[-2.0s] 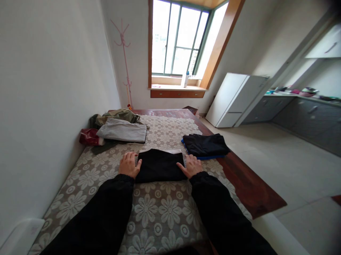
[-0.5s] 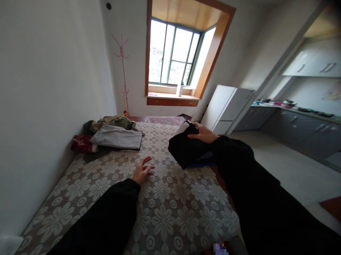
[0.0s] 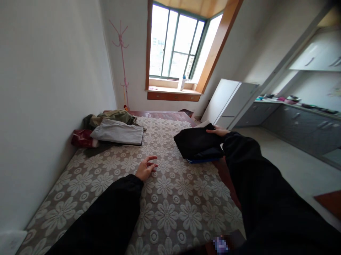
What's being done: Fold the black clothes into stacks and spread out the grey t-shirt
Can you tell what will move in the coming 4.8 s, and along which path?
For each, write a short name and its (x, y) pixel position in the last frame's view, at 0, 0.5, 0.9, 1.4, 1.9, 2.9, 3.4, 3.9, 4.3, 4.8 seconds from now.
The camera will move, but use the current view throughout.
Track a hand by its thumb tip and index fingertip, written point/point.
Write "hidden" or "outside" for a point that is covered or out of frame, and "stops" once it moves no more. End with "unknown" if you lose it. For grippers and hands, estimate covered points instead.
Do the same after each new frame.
black garment with light grey panel: (197, 144) (202, 145) (205, 146) stops
grey t-shirt: (119, 132) (119, 132) (119, 132) (119, 132) (119, 132) (133, 152) (139, 146) (142, 166) (143, 161) (142, 153)
left hand: (157, 165)/(157, 160) (158, 166)/(158, 161) (158, 167)/(159, 162) (158, 167)/(159, 164) (157, 168)/(158, 165) (120, 149)/(128, 148) unknown

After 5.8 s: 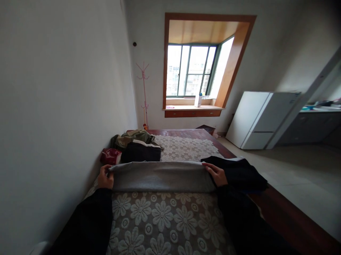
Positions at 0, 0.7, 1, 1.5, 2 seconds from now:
grey t-shirt: (161, 177) (153, 179) (154, 178) (157, 178) (158, 178)
left hand: (112, 171)/(111, 165) (108, 177)/(107, 177) (110, 176)/(111, 170) (116, 172)/(117, 169) (113, 172)/(114, 169)
right hand: (206, 168)/(203, 164) (197, 175)/(190, 165) (195, 173)/(192, 170) (196, 169)/(195, 170) (200, 167)/(198, 167)

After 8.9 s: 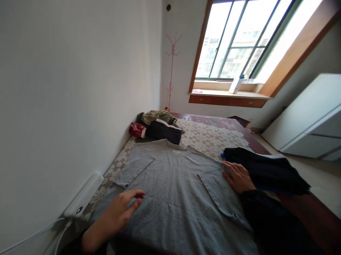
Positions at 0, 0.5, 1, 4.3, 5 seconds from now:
grey t-shirt: (172, 195) (168, 192) (177, 193) (179, 184) (166, 172)
left hand: (139, 199)/(144, 194) (111, 185)/(112, 181) (144, 178)/(147, 172) (138, 144)/(137, 144) (140, 145)/(141, 141)
right hand: (224, 172)/(222, 162) (225, 172)/(223, 164) (232, 170)/(228, 163) (225, 164)/(224, 163) (182, 138)/(186, 141)

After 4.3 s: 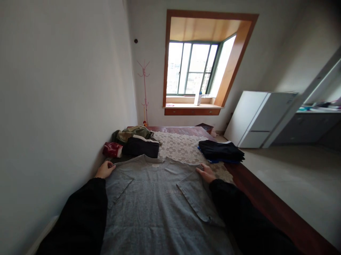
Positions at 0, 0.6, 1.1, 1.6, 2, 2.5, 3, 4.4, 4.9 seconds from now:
grey t-shirt: (159, 202) (146, 192) (143, 185) (155, 188) (157, 193) (161, 203) (172, 201) (164, 218) (167, 226)
folded black garment with white stripe: (141, 147) (141, 147) (140, 145) (161, 142) (174, 140) stops
left hand: (113, 167)/(112, 166) (115, 167)/(116, 162) (115, 165)/(116, 162) (115, 165)/(116, 161) (114, 165)/(115, 163) (112, 158)/(113, 156) (104, 131)/(105, 130) unknown
right hand: (196, 169)/(196, 168) (158, 152)/(162, 154) (152, 143)/(153, 140) unknown

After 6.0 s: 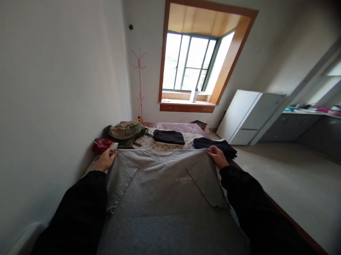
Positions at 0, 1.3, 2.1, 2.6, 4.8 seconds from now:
grey t-shirt: (166, 198) (164, 193) (166, 210) (166, 210) (163, 222)
left hand: (117, 154)/(116, 154) (126, 160)/(124, 153) (115, 171)/(110, 163) (96, 209)/(97, 193) unknown
right hand: (205, 153)/(207, 153) (198, 163)/(198, 158) (212, 175)/(210, 168) (232, 203)/(229, 191) outside

